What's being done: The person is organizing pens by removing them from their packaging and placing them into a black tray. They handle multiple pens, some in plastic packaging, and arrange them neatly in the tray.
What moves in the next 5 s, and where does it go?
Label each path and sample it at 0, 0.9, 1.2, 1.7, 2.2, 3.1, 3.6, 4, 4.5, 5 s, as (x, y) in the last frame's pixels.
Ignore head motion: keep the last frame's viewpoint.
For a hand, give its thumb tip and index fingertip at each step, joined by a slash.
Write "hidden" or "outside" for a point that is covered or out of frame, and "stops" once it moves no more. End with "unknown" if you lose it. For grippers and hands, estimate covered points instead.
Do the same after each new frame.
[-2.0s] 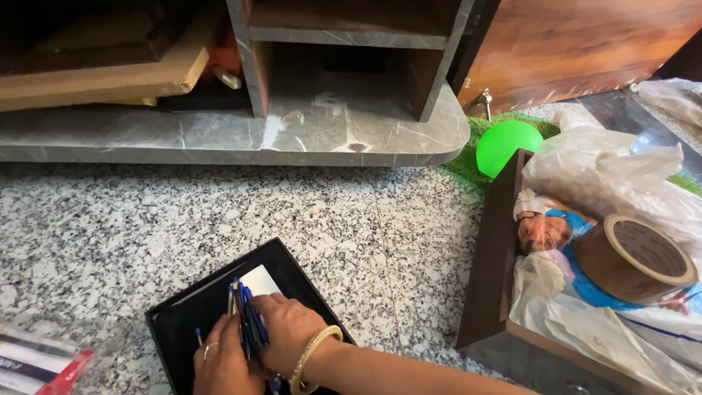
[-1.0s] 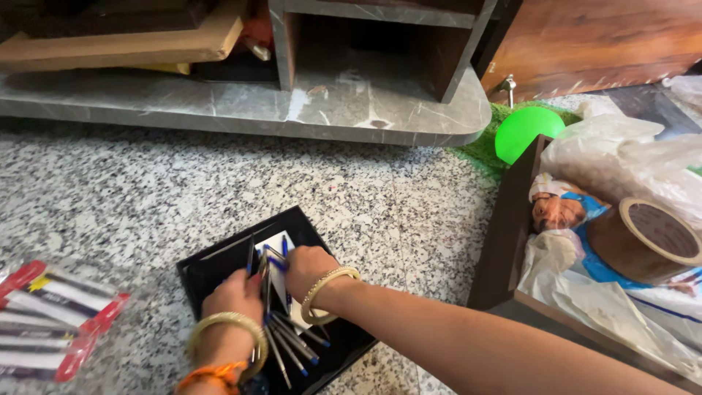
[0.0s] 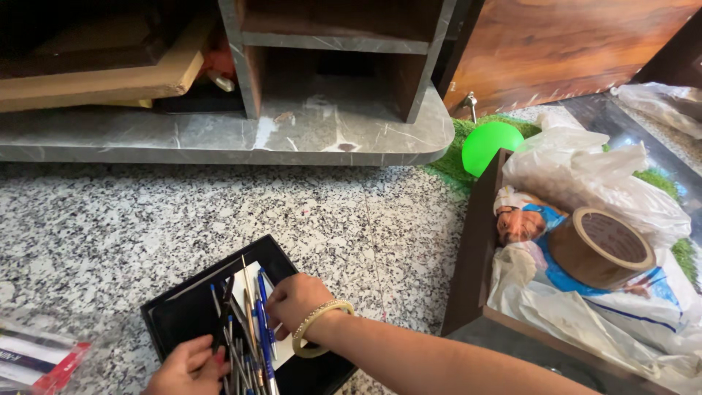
black pen: (227, 307) (239, 306) (262, 320) (253, 308) (257, 310) (256, 306) (241, 323) (219, 325) (246, 297) (209, 284)
blue pen with silver tip: (263, 296) (270, 287) (276, 324) stops
left hand: (216, 356)/(209, 341) (240, 331)/(224, 322) (248, 342)/(254, 336) (243, 341)/(247, 327) (249, 328)/(252, 319) (246, 328)/(250, 317) (252, 355)/(231, 353) (220, 362)/(200, 356) (176, 309)/(162, 315) (201, 268)/(235, 265)
right hand: (273, 309)/(269, 315) (271, 313)/(274, 312) (260, 288)/(266, 268) (255, 283)/(260, 265) (249, 301)/(261, 257) (246, 294)/(259, 256) (248, 313)/(236, 278) (245, 330)/(244, 277) (261, 287)/(265, 283) (226, 345)/(216, 313)

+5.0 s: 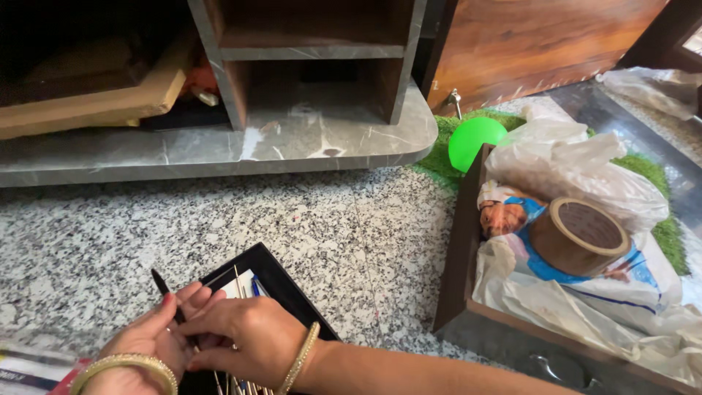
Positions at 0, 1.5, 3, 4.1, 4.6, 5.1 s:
clear plastic bag of pen packets: (35, 370) (35, 370) (35, 370) (35, 370) outside outside
black pen: (175, 309) (190, 325) (111, 324) hidden outside outside
left hand: (174, 291)/(209, 285) (194, 335)/(219, 331) (126, 335)/(145, 349) outside outside outside
right hand: (196, 370)/(185, 338) (218, 386)/(213, 374) (225, 327)/(230, 328) outside outside outside

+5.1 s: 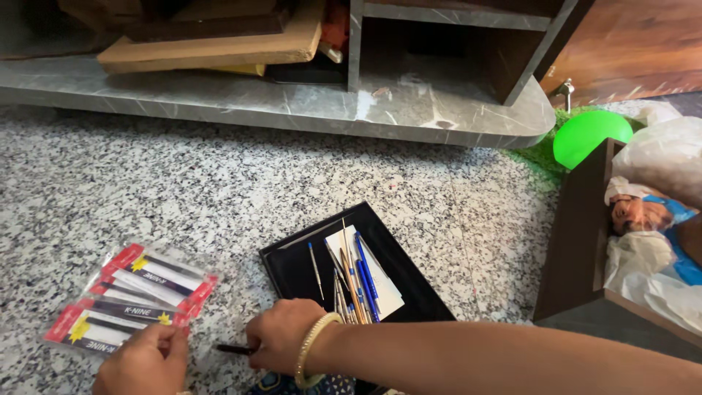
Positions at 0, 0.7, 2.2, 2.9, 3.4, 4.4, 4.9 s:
clear plastic bag of pen packets: (137, 305) (144, 281) (181, 295) (181, 295) (181, 295) (164, 295) (166, 289)
black pen: (247, 351) hidden (175, 289) stops
blue pen with silver tip: (367, 291) (367, 291) (355, 294) (328, 314) (226, 301) (252, 325) (164, 302)
left hand: (183, 332)/(172, 337) (157, 294)/(147, 293) (314, 267)/(316, 259) (271, 268)/(277, 247) (187, 269)/(181, 253) (181, 335)/(175, 327) (191, 330)/(186, 326)
right hand: (250, 370)/(258, 352) (145, 297)/(130, 290) (354, 299)/(349, 291) (335, 329)/(322, 312) (309, 357)/(332, 365) (274, 326)/(288, 324) (212, 318)/(189, 285)

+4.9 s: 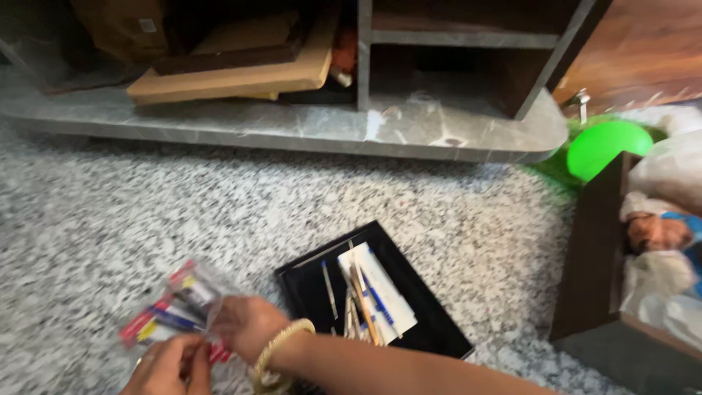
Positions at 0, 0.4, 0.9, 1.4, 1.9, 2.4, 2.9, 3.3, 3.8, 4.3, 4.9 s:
clear plastic bag of pen packets: (181, 313) (213, 313) stops
blue pen with silver tip: (378, 302) (372, 305) (387, 282) (345, 314) (315, 312) (311, 316) (315, 320) (319, 326) (327, 308) (340, 282) (349, 233)
left hand: (205, 349)/(201, 345) (311, 320)/(310, 303) (351, 323)/(351, 301) (326, 300)/(312, 277) (292, 284)/(270, 261) (287, 284)/(273, 268) (294, 286)/(282, 270) (299, 293)/(287, 275) (293, 297)/(283, 276) (299, 285)/(291, 275) (337, 316)/(321, 268)
right hand: (225, 338)/(204, 305) (375, 306)/(375, 294) (384, 314)/(392, 306) (356, 350)/(353, 335) (322, 331)/(316, 329) (318, 333)/(314, 331) (315, 343)/(312, 332) (315, 342)/(302, 269) (324, 316)/(313, 253) (334, 272)/(333, 223) (337, 228)/(355, 179)

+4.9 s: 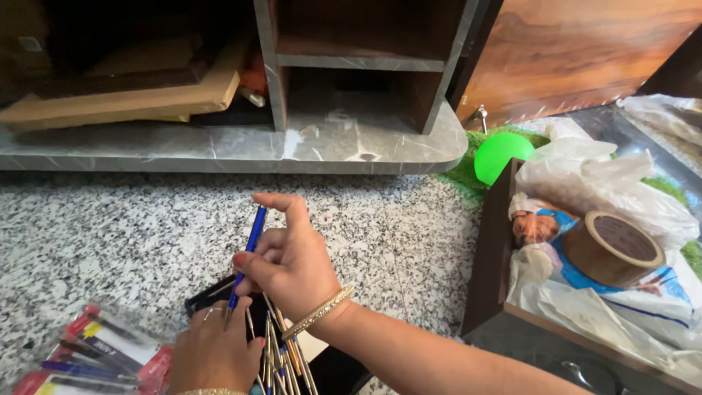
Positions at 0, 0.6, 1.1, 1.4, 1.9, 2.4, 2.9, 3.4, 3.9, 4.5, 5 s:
clear plastic bag of pen packets: (104, 357) (104, 357) (104, 357) (78, 375) (88, 361) (104, 354) (104, 354) (104, 354) (104, 354) (104, 354) (91, 367)
blue pen with silver tip: (246, 261) (239, 266) (243, 377) (213, 389) (148, 376) (84, 364) stops
thin metal pen refill: hidden hidden hidden hidden hidden hidden hidden (256, 308) (268, 325) (238, 366) (182, 394)
left hand: (260, 344)/(242, 294) (255, 350)/(234, 313) (162, 389)/(117, 366) outside/(112, 375) (92, 379)/(75, 351) (214, 378)/(208, 333) (268, 356)/(280, 321) (271, 308)/(283, 316) (236, 304)/(248, 309) (154, 384)/(143, 360) outside/(129, 371)
right hand: (238, 256)/(258, 203) (230, 267)/(244, 204) (227, 374)/(237, 353) (213, 390)/(212, 386) (95, 376)/(79, 330) (292, 323)/(294, 307) (305, 334)/(314, 323) (274, 343)/(280, 348) (289, 353)/(300, 354) (261, 376)/(267, 379) outside

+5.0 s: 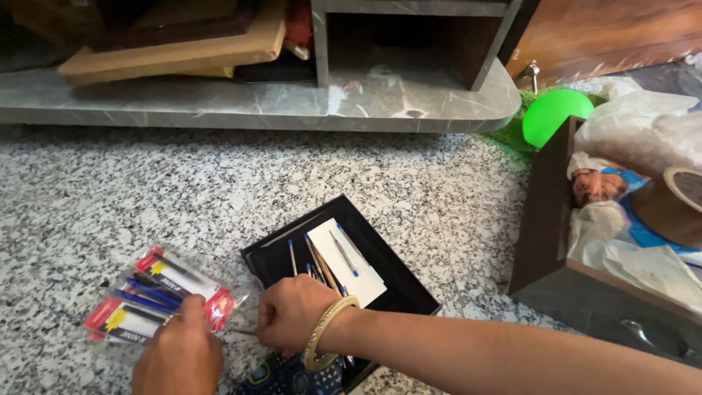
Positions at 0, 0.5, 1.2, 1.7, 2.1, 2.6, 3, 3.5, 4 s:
clear plastic bag of pen packets: (162, 304) (154, 282) (181, 288) (181, 288) (181, 288) (181, 288) (181, 288) (158, 299) (188, 296)
thin metal pen refill: (244, 330) (195, 311) (127, 284) (127, 284) (127, 284) (127, 284) (127, 284) (127, 284) hidden
thin metal pen refill: hidden hidden hidden (323, 276) (322, 278) (280, 268) (275, 271) (266, 304) (191, 292)
left hand: (207, 336)/(196, 309) (172, 284)/(162, 282) (294, 269)/(299, 259) (323, 267)/(312, 265) (315, 257)/(300, 259) (247, 257)/(241, 261) (221, 331)/(180, 297) (183, 326)/(161, 297) (175, 292)/(163, 282)
right hand: (261, 338)/(270, 338) (178, 296)/(178, 292) (349, 261)/(350, 255) (335, 279)/(340, 271) (334, 296)/(343, 288) (308, 281)/(315, 273) (292, 282)/(299, 272) (287, 311)/(290, 298) (210, 302)/(202, 288)

